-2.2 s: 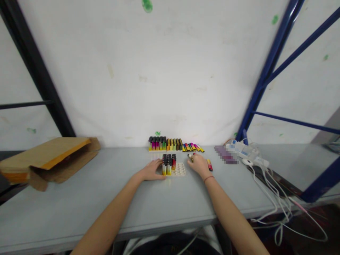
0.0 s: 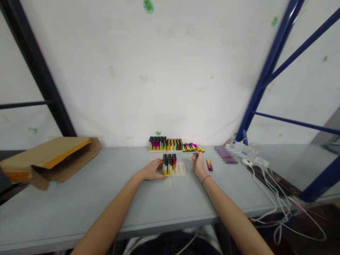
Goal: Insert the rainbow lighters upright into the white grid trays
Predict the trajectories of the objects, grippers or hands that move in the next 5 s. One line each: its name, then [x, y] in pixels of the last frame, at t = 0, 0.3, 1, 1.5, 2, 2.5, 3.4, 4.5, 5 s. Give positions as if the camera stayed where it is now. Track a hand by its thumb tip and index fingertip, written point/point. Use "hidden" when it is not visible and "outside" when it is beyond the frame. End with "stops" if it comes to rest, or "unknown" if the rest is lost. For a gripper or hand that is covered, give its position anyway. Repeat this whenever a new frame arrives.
red and yellow lighter: hidden hidden [198, 158] [198, 158] [198, 158] [191, 156] [189, 156] hidden hidden

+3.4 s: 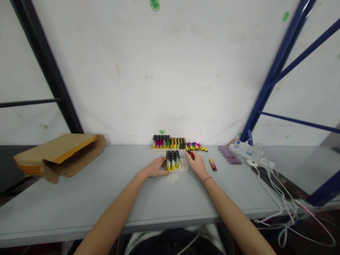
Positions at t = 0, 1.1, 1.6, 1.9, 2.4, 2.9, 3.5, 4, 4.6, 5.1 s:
red and yellow lighter: [192, 155] hidden hidden hidden [188, 155] [179, 164] stops
red and yellow lighter: [213, 164] [213, 164] [213, 164] [213, 164] [213, 164] [213, 164] [212, 164] [205, 153] [205, 150] [204, 154]

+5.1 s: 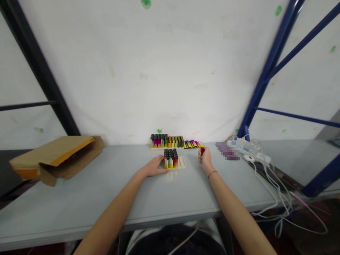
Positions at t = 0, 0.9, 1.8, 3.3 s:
red and yellow lighter: [202, 152] [201, 152] [182, 154] [180, 156]
right hand: [203, 146]/[201, 153] [203, 147]/[201, 154] [184, 149]/[183, 150] [195, 149]/[195, 144]

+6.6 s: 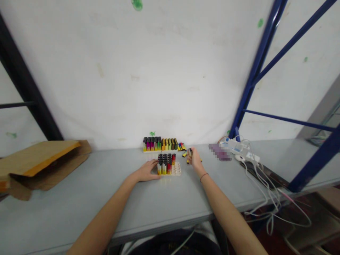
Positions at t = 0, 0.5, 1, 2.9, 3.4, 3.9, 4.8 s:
gold and yellow lighter: [190, 154] [176, 160] [174, 161] [173, 161] [173, 161] [173, 161] hidden
magenta and yellow lighter: hidden [197, 157] [197, 157] hidden hidden [195, 152] [175, 162]
right hand: [191, 145]/[190, 154] [177, 157]/[176, 155] [175, 159]/[173, 156] unknown

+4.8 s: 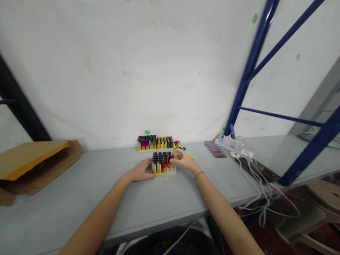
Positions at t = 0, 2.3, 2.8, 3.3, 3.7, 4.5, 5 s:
silver and yellow lighter: hidden hidden hidden [187, 150] [175, 161] [169, 165] [169, 165]
magenta and yellow lighter: [184, 156] [184, 156] [184, 156] [184, 156] [185, 156] [185, 155] [188, 149]

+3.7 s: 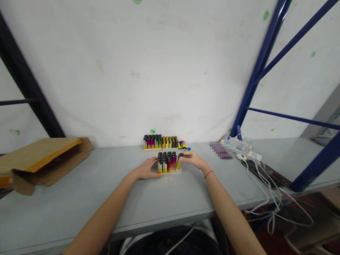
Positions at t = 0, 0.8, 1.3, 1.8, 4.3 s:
magenta and yellow lighter: [189, 156] [190, 156] [193, 149] [190, 148] hidden
right hand: [179, 159]/[179, 160] [187, 155]/[188, 155] [191, 151]/[189, 151] [190, 148]/[188, 152] unknown

